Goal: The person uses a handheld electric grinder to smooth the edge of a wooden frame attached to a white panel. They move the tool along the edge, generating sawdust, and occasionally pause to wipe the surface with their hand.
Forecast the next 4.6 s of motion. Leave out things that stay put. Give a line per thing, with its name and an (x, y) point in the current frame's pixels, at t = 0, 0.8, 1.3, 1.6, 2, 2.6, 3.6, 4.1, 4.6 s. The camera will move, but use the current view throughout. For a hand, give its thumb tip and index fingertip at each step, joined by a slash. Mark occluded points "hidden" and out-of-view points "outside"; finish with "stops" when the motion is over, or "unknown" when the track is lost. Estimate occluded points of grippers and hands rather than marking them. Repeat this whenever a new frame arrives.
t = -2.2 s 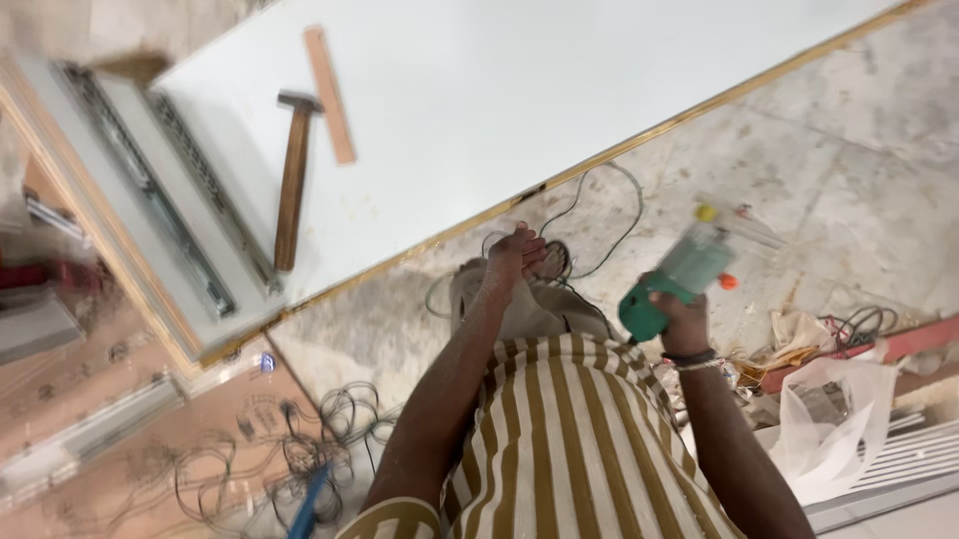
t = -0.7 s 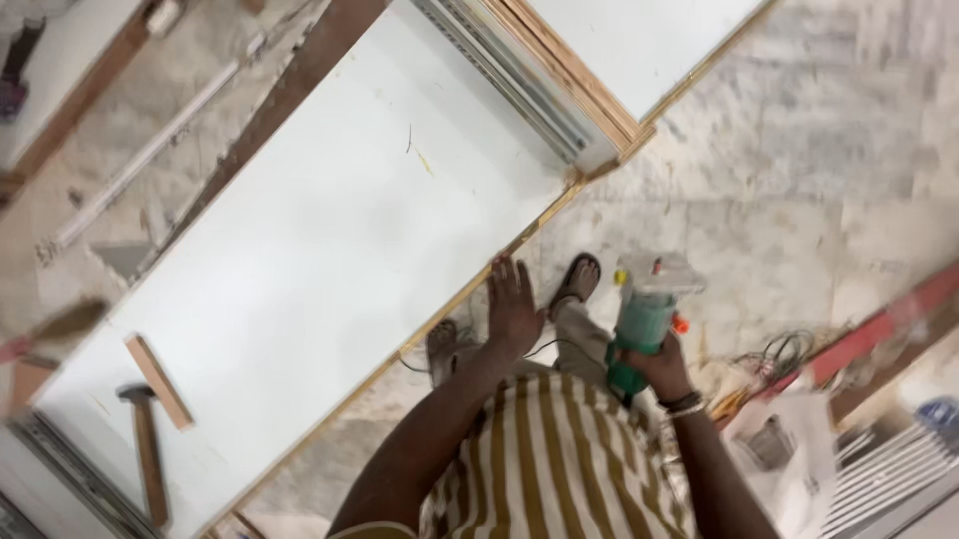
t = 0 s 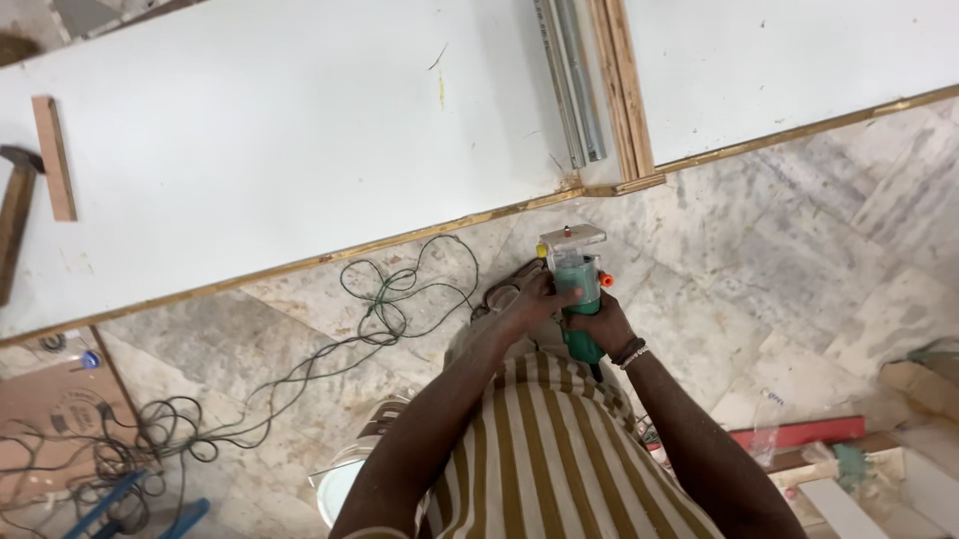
green handheld electric trim router: (577, 287) (569, 265) (575, 260) (574, 260) (575, 259) (575, 261) (580, 260) (584, 258) (507, 302)
left hand: (583, 293)/(578, 275) (587, 245)/(569, 247) (594, 241)/(575, 243) (594, 241)/(572, 243) (592, 241)/(571, 242) (592, 241)/(569, 238) (600, 240)/(580, 237) (605, 239)/(585, 235) (521, 282)/(497, 286)
right hand: (569, 322)/(572, 301) (564, 298)/(571, 279) (568, 297)/(577, 272) (567, 297)/(578, 270) (570, 298)/(578, 273) (568, 296)/(576, 272) (576, 298)/(583, 280) (578, 297)/(586, 278) (508, 332)/(513, 307)

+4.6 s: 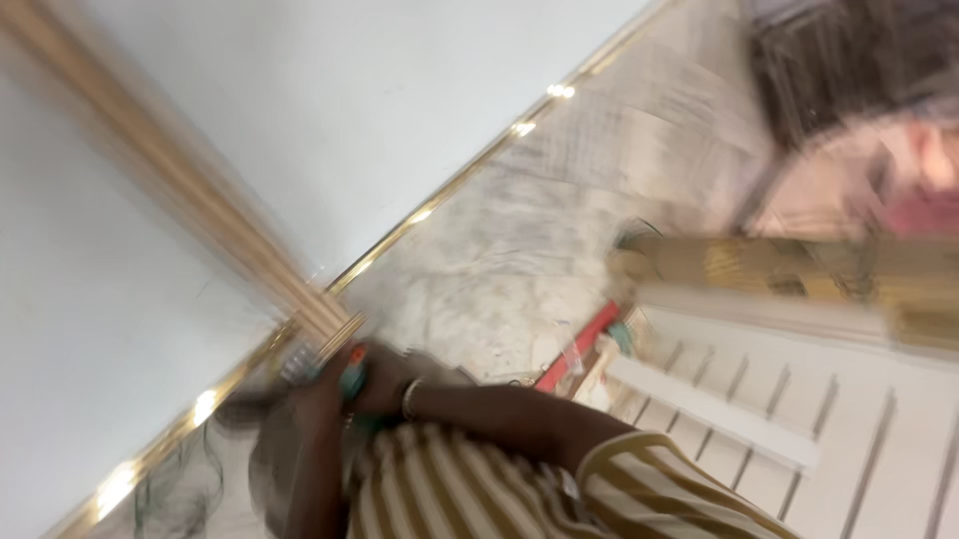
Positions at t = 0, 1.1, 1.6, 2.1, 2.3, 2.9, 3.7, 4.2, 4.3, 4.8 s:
green handheld electric trim router: (339, 374) (395, 315) (406, 305) (422, 284) (423, 282) (429, 284) (424, 286) stops
left hand: (347, 350)/(324, 355) (411, 293)/(399, 288) (421, 286)/(403, 284) (436, 266)/(415, 263) (439, 266)/(425, 262) (442, 267)/(425, 261) (441, 271)/(423, 267) (439, 269)/(423, 266) stops
right hand: (347, 411)/(346, 377) (394, 353)/(397, 334) (407, 342)/(411, 322) (422, 327)/(430, 307) (424, 326)/(430, 306) (426, 324)/(428, 305) stops

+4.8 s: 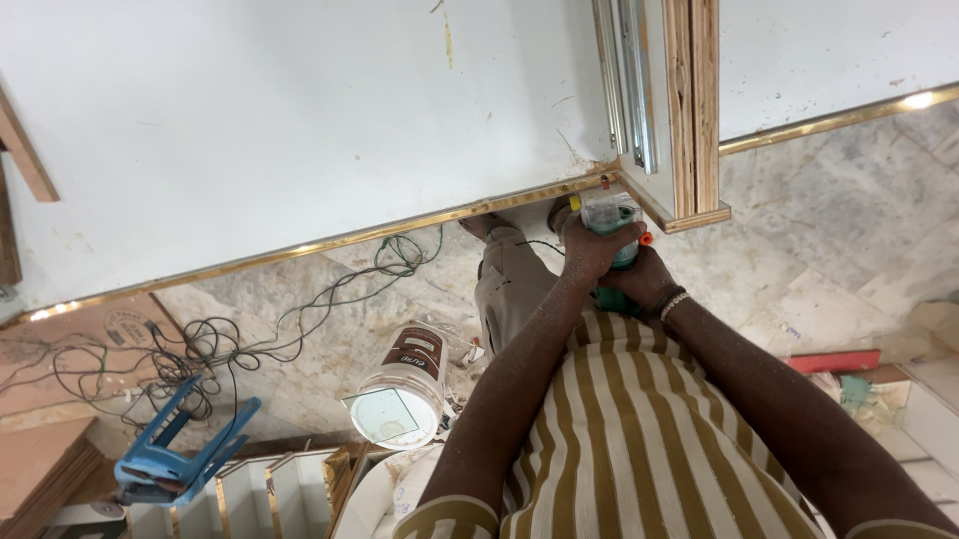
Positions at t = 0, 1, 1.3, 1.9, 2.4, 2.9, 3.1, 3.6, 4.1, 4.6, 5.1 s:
green handheld electric trim router: (611, 240) (590, 244) (584, 245) (576, 246) (572, 247) (567, 247) (564, 246) (562, 247) (560, 249) stops
left hand: (640, 226)/(623, 217) (614, 234)/(599, 221) (607, 235)/(587, 220) (597, 236)/(579, 220) (593, 239)/(573, 223) (587, 241)/(566, 224) (584, 239)/(561, 222) (582, 240)/(562, 225) (578, 242)/(562, 229) stops
right hand: (598, 283)/(606, 256) (576, 288)/(591, 267) (569, 290)/(588, 267) (564, 290)/(581, 265) (560, 291)/(576, 266) (556, 292)/(572, 268) (553, 290)/(567, 266) (552, 292)/(565, 267) (549, 292)/(562, 268) (545, 293)/(557, 263) (544, 293)/(557, 262)

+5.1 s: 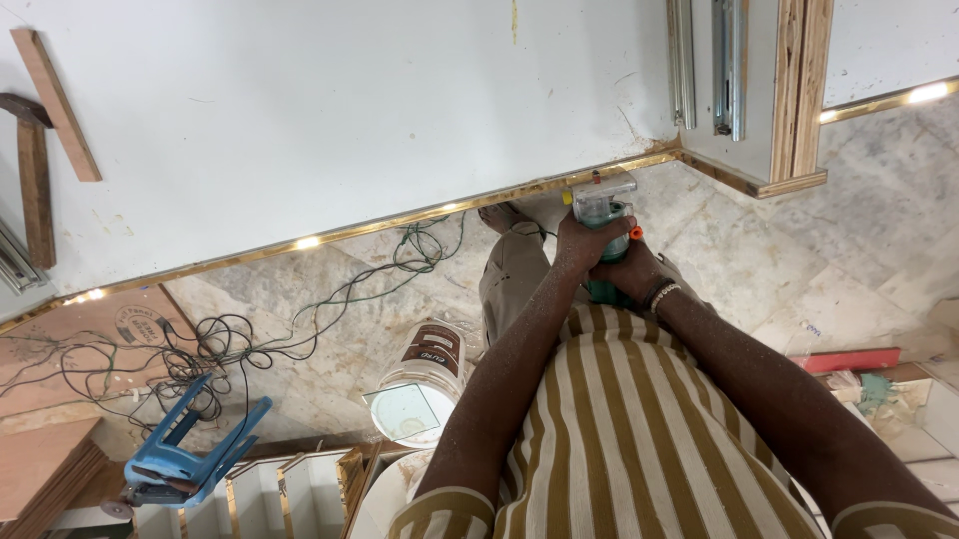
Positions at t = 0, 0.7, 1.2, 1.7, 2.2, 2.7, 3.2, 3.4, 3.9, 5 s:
green handheld electric trim router: (604, 232) (599, 233) (596, 234) (593, 234) (592, 234) (595, 236) (601, 235) (601, 235) (593, 236) (663, 265)
left hand: (630, 223)/(607, 211) (624, 224)/(601, 212) (621, 224)/(598, 213) (618, 225)/(597, 214) (617, 223)/(594, 211) (621, 225)/(600, 213) (628, 223)/(608, 212) (626, 223)/(607, 212) (617, 226)/(598, 212) (586, 222)/(589, 175)
right hand: (591, 276)/(603, 245) (586, 276)/(598, 242) (581, 277)/(596, 236) (579, 277)/(594, 235) (578, 274)/(592, 232) (580, 275)/(589, 242) (586, 276)/(599, 232) (585, 275)/(601, 228) (578, 277)/(589, 242) (630, 299)/(640, 275)

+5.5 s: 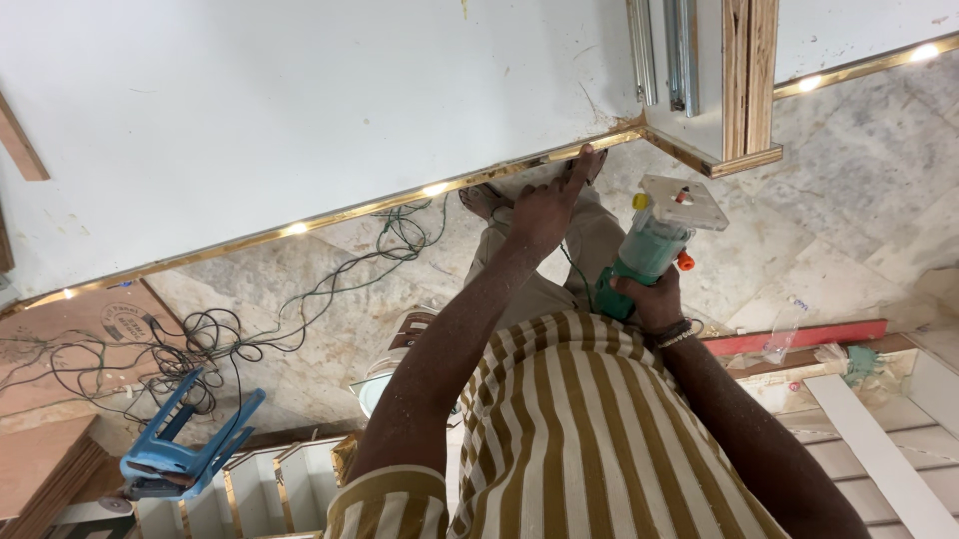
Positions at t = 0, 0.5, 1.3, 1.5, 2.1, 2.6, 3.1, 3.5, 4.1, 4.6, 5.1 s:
green handheld electric trim router: (649, 250) (669, 245) (583, 225) (582, 220) (596, 215) (600, 213) (594, 215) (582, 213) (571, 216) (567, 222) (576, 223)
left hand: (564, 196)/(584, 150) (600, 207)/(603, 159) (598, 204)/(591, 194) (598, 205)/(588, 190) (612, 194)/(600, 188) (618, 193)/(607, 186) (609, 194)/(598, 186) (595, 194)/(588, 189) (583, 198)/(578, 189) (578, 201)/(573, 193) (587, 202)/(581, 194)
right hand: (617, 283)/(624, 260) (633, 279)/(638, 256) (573, 263)/(582, 238) (572, 260)/(581, 232) (587, 255)/(595, 229) (590, 254)/(599, 228) (586, 255)/(596, 229) (572, 256)/(583, 232) (564, 257)/(576, 234) (559, 258)/(574, 221) (567, 259)/(572, 235)

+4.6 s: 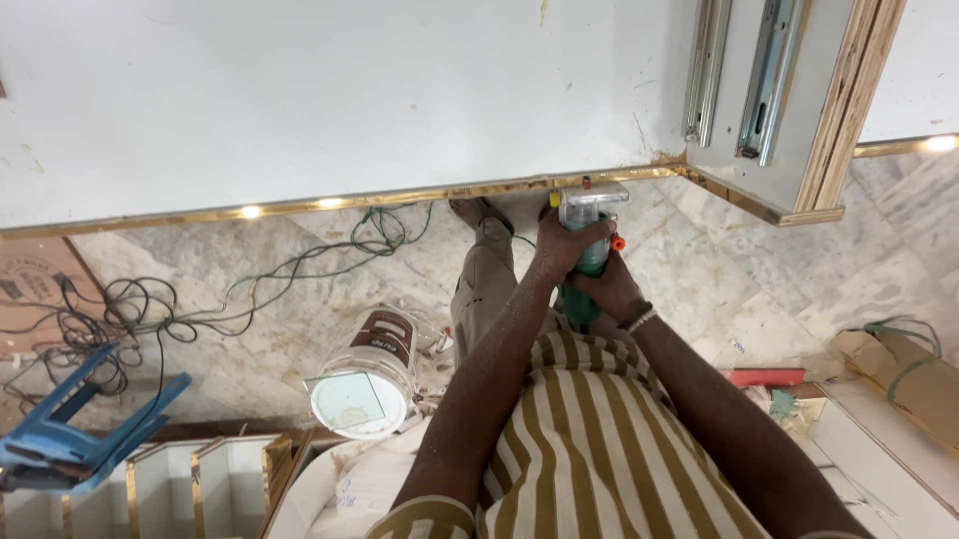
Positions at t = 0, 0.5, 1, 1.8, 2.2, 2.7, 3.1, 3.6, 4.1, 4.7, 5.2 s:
green handheld electric trim router: (586, 244) (590, 247) (580, 237) (571, 243) (567, 242) (559, 244) (556, 244) (549, 246) (543, 245) (533, 245) (528, 246)
left hand: (609, 226)/(600, 218) (611, 228)/(601, 220) (611, 218)/(593, 217) (598, 221)/(577, 214) (593, 222)/(574, 217) (584, 222)/(566, 218) (581, 223)/(563, 222) (572, 223)/(556, 219) (566, 223)/(553, 220) (554, 223)/(539, 218) (546, 224)/(532, 219)
right hand: (570, 279)/(585, 245) (574, 280)/(577, 258) (569, 270)/(571, 246) (555, 277)/(556, 253) (552, 279)/(553, 256) (546, 279)/(546, 255) (542, 278)/(545, 254) (536, 278)/(539, 255) (532, 278)/(536, 254) (522, 280)/(524, 257) (516, 281)/(519, 257)

